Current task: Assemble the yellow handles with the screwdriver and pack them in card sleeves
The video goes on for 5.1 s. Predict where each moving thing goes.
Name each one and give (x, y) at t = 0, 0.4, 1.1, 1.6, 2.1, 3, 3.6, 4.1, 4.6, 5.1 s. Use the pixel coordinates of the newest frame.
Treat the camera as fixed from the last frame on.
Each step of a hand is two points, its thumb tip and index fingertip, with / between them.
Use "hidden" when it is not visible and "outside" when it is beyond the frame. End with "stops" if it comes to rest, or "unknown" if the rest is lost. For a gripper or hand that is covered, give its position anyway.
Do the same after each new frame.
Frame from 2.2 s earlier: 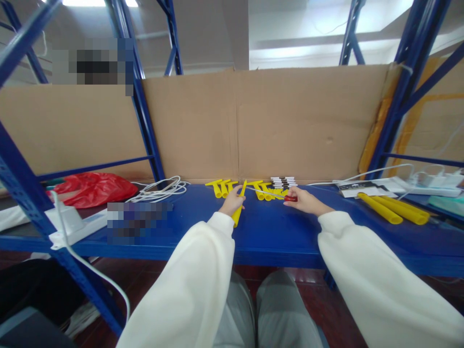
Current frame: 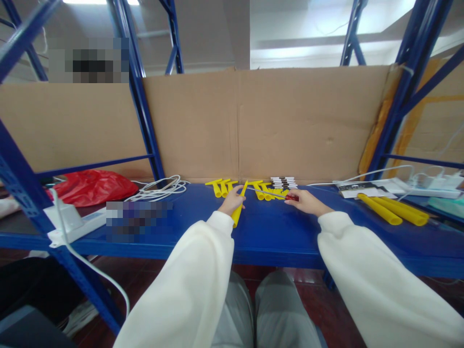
left hand: (244, 198)/(244, 186) (244, 198)/(243, 186) (245, 198)/(244, 186) (246, 198)/(245, 186) (245, 195)/(244, 186) (246, 197)/(242, 185) (248, 195)/(244, 185) (252, 194)/(249, 186) (253, 192)/(250, 185) (248, 191)/(245, 186)
right hand: (283, 200)/(289, 201) (281, 202)/(286, 202) (283, 201)/(287, 199) (285, 199)/(288, 201) (286, 199)/(287, 201) (288, 204)/(288, 205) (287, 187)/(287, 189) (285, 176)/(292, 176) (286, 178)/(290, 178) (289, 177)/(298, 173)

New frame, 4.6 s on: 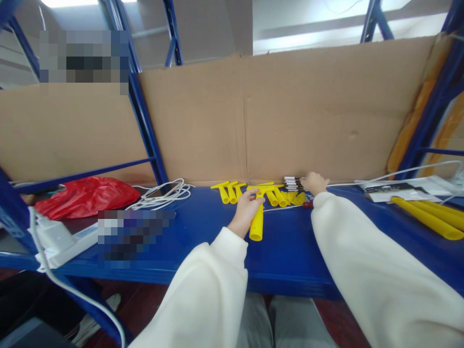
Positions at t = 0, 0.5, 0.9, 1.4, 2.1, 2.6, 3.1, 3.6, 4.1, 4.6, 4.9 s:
yellow T-shaped handle: (258, 216) (252, 211) (250, 206) (249, 198) (238, 187) (236, 189) (240, 190) (244, 191) (246, 194) (271, 204) (276, 214)
black and white card sleeve: (296, 179) (299, 178) (292, 175) (285, 178) (272, 195) (267, 199) (262, 208) (268, 202) (267, 201) (265, 196) (267, 196)
left hand: (266, 198)/(261, 190) (260, 197)/(256, 191) (251, 198)/(249, 191) (250, 191)/(244, 183) (249, 184)/(236, 179) (245, 187)/(232, 185) unknown
right hand: (301, 179)/(305, 179) (306, 178)/(316, 173) (302, 178)/(309, 179) (290, 185)/(295, 184) (279, 190)/(281, 192) (275, 194)/(276, 195) (273, 200)/(273, 198) (275, 192)/(279, 195) (273, 194)/(276, 199) (276, 192)/(277, 196) (277, 191)/(278, 195)

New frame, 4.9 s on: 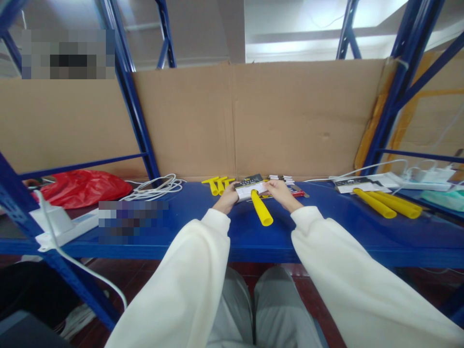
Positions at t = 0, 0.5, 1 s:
yellow T-shaped handle: (258, 203) (266, 204) (270, 204)
left hand: (249, 189)/(246, 182) (252, 190)/(250, 180) (249, 177)/(251, 180)

